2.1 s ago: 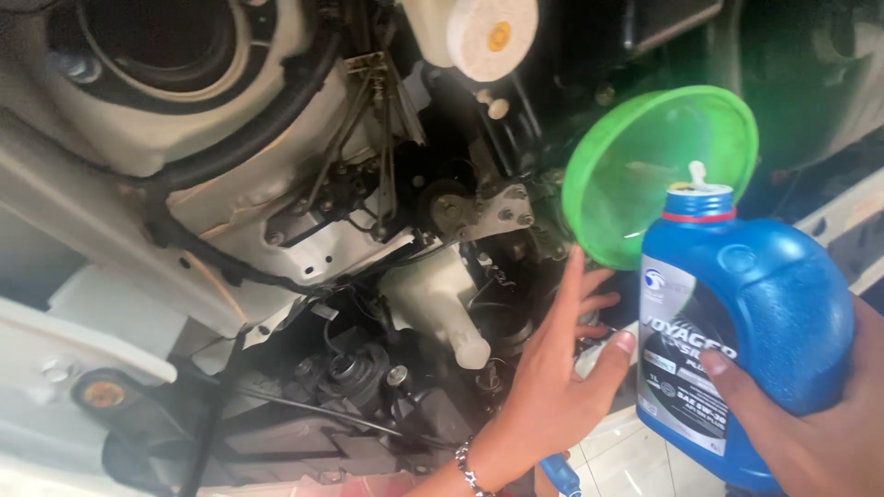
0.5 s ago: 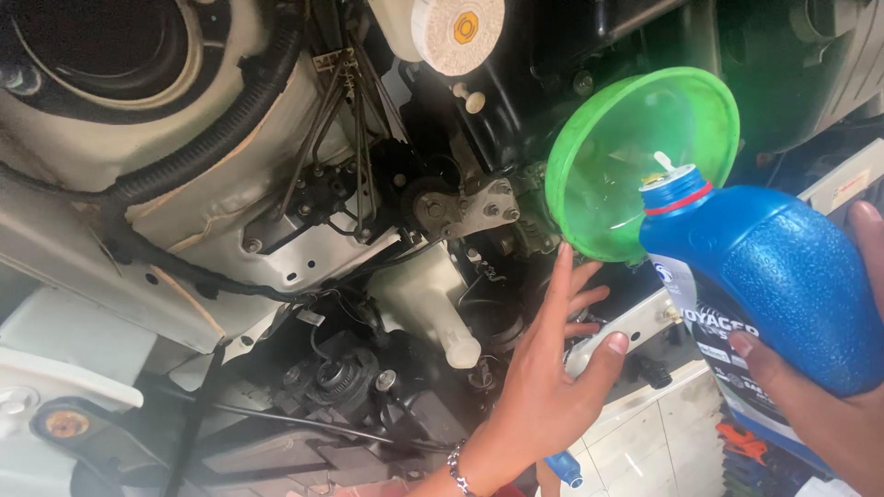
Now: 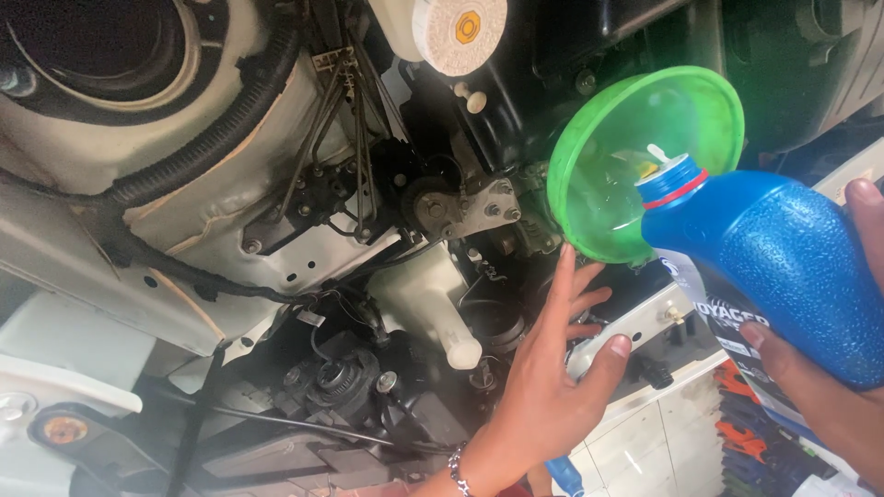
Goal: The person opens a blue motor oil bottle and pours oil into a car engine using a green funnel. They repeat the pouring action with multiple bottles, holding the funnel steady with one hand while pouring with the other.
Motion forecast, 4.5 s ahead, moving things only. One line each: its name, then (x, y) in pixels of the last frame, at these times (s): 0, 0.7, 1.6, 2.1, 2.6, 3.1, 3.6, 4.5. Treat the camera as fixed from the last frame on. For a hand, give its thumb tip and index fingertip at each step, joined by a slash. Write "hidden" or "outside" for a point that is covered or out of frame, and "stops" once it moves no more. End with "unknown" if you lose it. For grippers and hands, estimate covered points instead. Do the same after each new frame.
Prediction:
blue motor oil bottle: (768, 290) (770, 270) (766, 277) (764, 276) (764, 273) (763, 270) (764, 262) (763, 243)
right hand: (755, 338)/(840, 204) (754, 329)/(771, 289) (759, 327)/(832, 204) (754, 328)/(830, 205) (754, 327)/(825, 200) (752, 327)/(810, 199) (750, 319)/(823, 189) (770, 310)/(819, 187)

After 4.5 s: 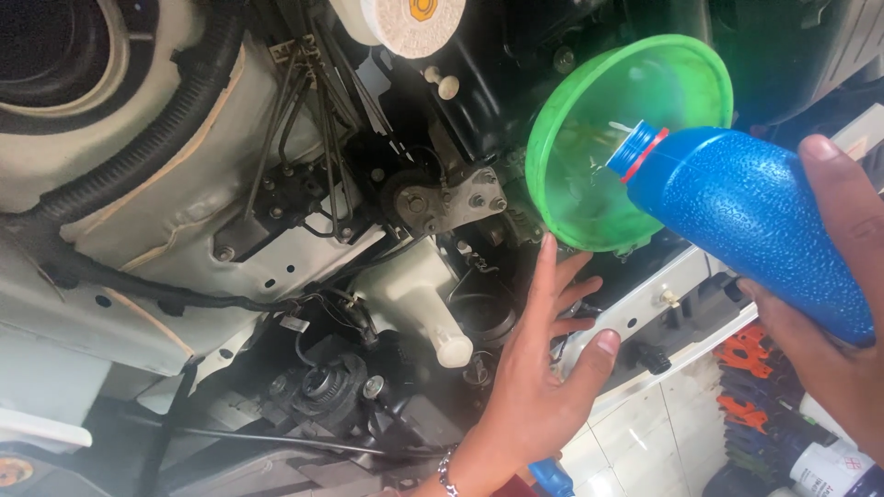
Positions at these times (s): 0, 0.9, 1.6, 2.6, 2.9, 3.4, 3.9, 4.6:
right hand: (763, 294)/(810, 161) (761, 291)/(809, 168) (754, 294)/(791, 165) (751, 291)/(794, 158) (745, 295)/(790, 165) (750, 298)/(796, 166) (743, 290)/(803, 158) (750, 294)/(825, 169)

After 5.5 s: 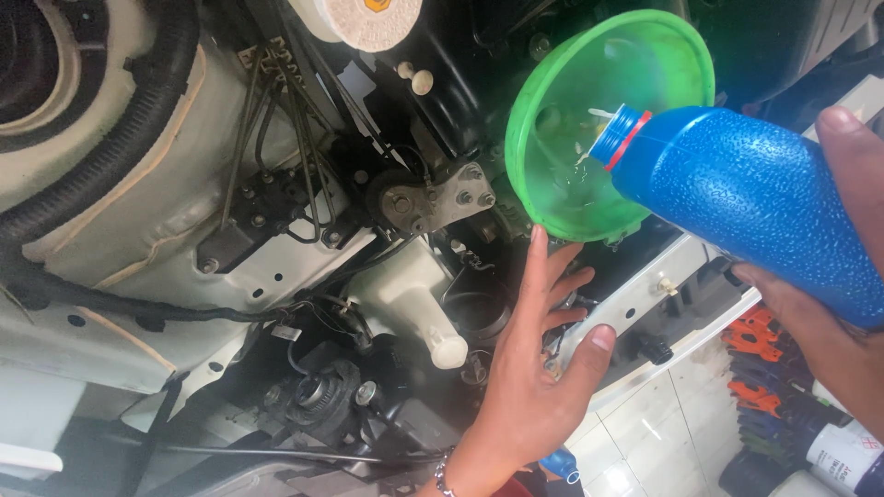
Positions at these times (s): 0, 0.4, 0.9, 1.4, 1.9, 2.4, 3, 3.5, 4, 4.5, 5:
blue motor oil bottle: (747, 203) (753, 200) (757, 196) (750, 189) (747, 189) (747, 192) (750, 190) (749, 184) (750, 181) (744, 182) (735, 179)
right hand: (754, 269)/(822, 142) (759, 263)/(831, 138) (759, 258)/(831, 137) (753, 264)/(811, 144) (754, 264)/(805, 135) (760, 264)/(804, 135) (764, 257)/(812, 136) (761, 250)/(811, 128) (763, 250)/(807, 131) (763, 255)/(803, 124) (756, 255)/(792, 118)

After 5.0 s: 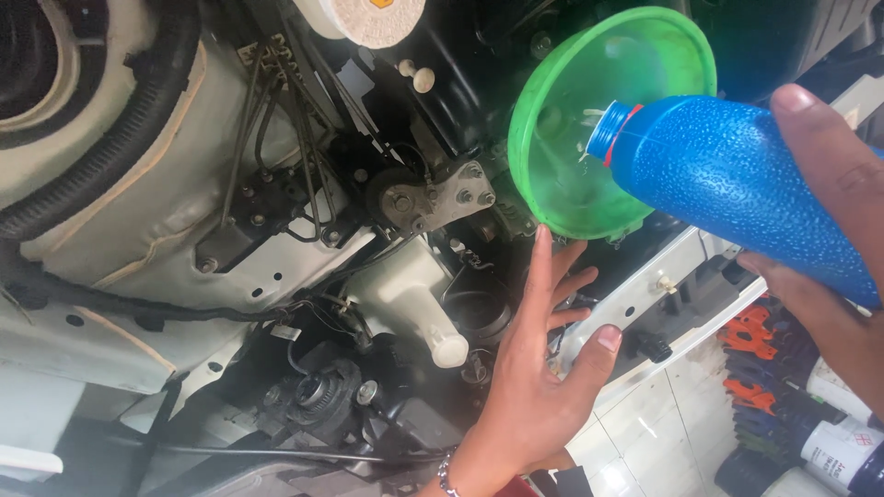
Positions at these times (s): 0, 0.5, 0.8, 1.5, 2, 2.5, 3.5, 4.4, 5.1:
blue motor oil bottle: (738, 179) (737, 176) (721, 163) (722, 161) (727, 161) (727, 161) (720, 155) (721, 165) (717, 150)
right hand: (757, 255)/(795, 118) (759, 247)/(799, 109) (761, 229)/(782, 95) (762, 216)/(767, 104) (768, 215)/(770, 115) (763, 209)/(767, 114) (761, 211)/(765, 87) (753, 217)/(751, 103) (751, 207)/(758, 82)

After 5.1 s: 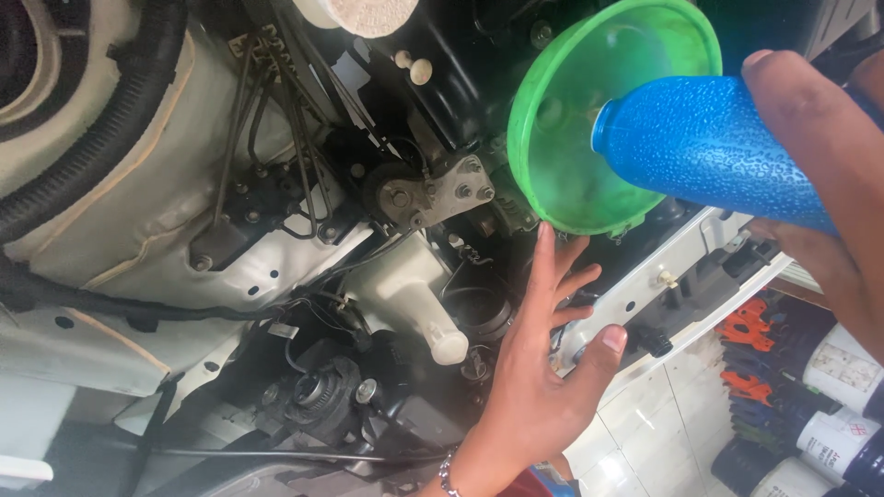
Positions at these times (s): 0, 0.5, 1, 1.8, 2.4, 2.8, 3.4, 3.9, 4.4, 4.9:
blue motor oil bottle: (720, 145) (722, 154) (722, 159) (716, 147) (726, 151) (723, 152) (723, 136) (732, 147) (733, 148) (747, 132)
right hand: (754, 203)/(762, 74) (759, 210)/(760, 95) (752, 220)/(751, 102) (762, 217)/(771, 81) (767, 221)/(761, 100) (768, 217)/(765, 106) (763, 208)/(775, 65) (768, 219)/(774, 95) (776, 217)/(779, 97) (779, 201)/(793, 76)

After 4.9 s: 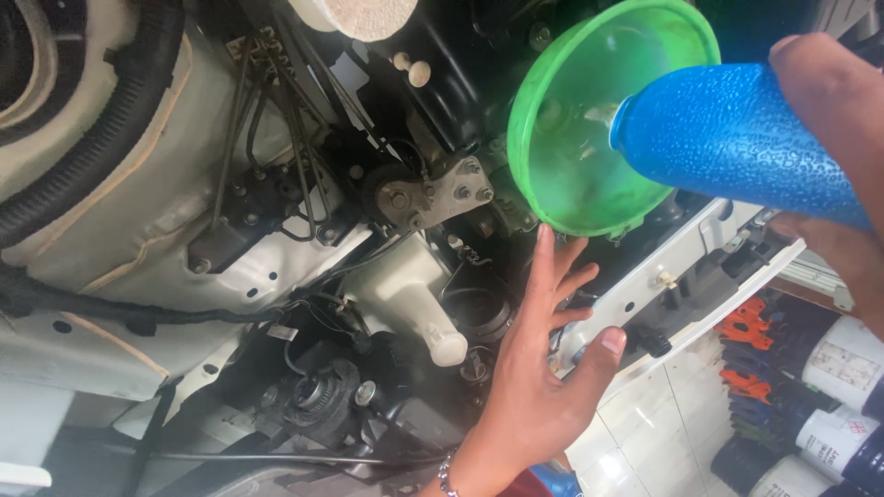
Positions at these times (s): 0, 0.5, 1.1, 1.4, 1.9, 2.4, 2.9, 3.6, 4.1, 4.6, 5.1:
blue motor oil bottle: (743, 135) (723, 153) (741, 146) (741, 147) (728, 155) (720, 148) (731, 151) (729, 148) (729, 150) (725, 154) (712, 150)
right hand: (776, 203)/(789, 80) (763, 231)/(775, 90) (778, 211)/(788, 91) (783, 205)/(786, 92) (763, 224)/(774, 77) (761, 225)/(763, 82) (762, 212)/(770, 90) (767, 222)/(772, 75) (766, 220)/(772, 96) (763, 222)/(762, 91) (733, 230)/(740, 78)

